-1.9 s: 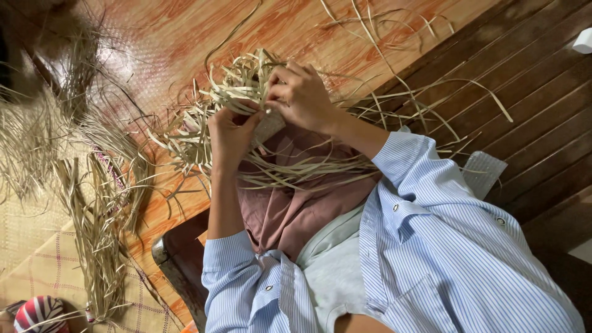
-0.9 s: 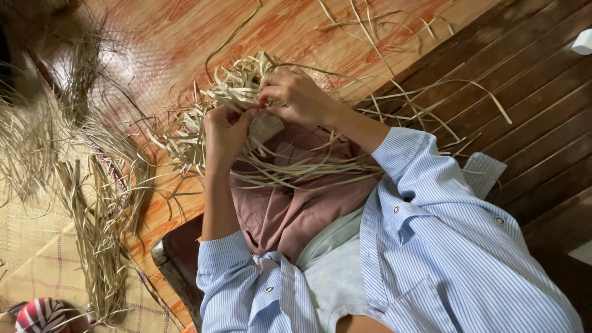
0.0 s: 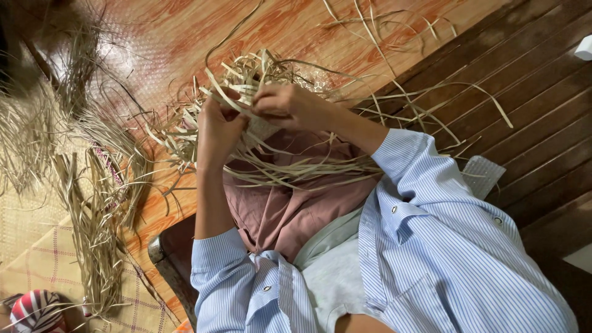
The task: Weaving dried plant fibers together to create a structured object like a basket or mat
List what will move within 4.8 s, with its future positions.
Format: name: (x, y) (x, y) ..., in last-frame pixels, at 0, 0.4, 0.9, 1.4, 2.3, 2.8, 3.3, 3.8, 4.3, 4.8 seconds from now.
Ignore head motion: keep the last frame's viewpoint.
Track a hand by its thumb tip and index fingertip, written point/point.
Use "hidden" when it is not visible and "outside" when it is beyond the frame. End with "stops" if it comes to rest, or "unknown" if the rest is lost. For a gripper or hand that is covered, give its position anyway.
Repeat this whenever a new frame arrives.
partly woven straw basket: (246, 109) (254, 106) (252, 105) (225, 118) (218, 126) (215, 127) (221, 125) (212, 126) stops
left hand: (250, 118)/(240, 100) (259, 109)/(242, 92) (256, 106)/(235, 90) (165, 164)/(159, 169) (257, 156)/(254, 156) (255, 162)/(253, 163) (260, 175)/(255, 170) (241, 147)/(241, 142) (247, 153)/(240, 150) (253, 163)/(247, 161)
right hand: (263, 122)/(259, 117) (270, 147)/(270, 141) (444, 115)/(433, 111) (267, 111)/(277, 126) (252, 131)/(253, 131) (253, 120)/(251, 132) (261, 124)/(266, 132) (248, 126)/(256, 145) (239, 140)/(247, 149) (227, 163)/(235, 159)

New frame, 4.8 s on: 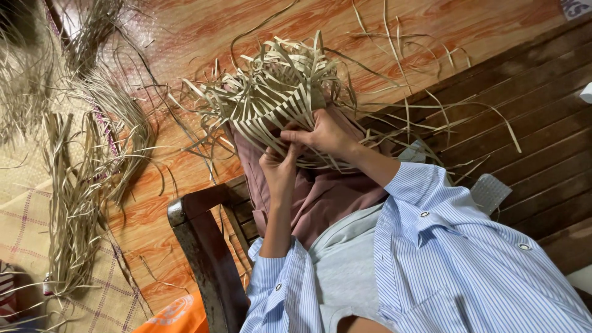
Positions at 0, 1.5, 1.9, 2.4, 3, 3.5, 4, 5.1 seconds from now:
partly woven straw basket: (270, 94) (274, 90) (277, 92) (281, 93) (287, 87) (285, 85) (283, 88) (275, 94)
left hand: (300, 138)/(294, 136) (268, 129)/(272, 141) (294, 143)/(297, 150) (293, 110)/(297, 118) (314, 113)/(310, 116) (312, 111)/(313, 112) (322, 117)/(341, 117) (257, 137)/(265, 145)
right hand: (277, 133)/(284, 132) (312, 103)/(311, 128) (306, 68)/(297, 84) (310, 110)/(323, 124) (319, 95)/(340, 117) (319, 116)/(336, 137) (315, 156)/(323, 162) (303, 133)/(298, 145)

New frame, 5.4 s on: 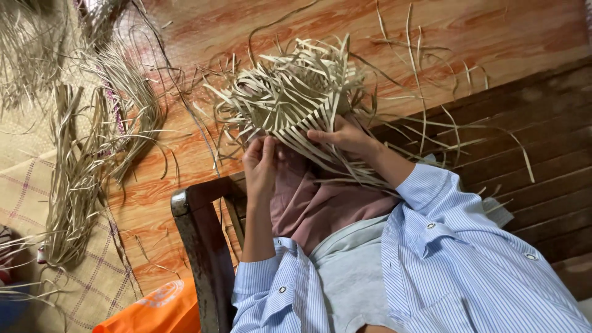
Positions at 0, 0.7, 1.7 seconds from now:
left hand: (269, 136)/(278, 142) (274, 135)/(288, 140) (289, 134)/(290, 152)
right hand: (303, 129)/(304, 125) (299, 150)/(300, 144) (303, 149)/(305, 144)

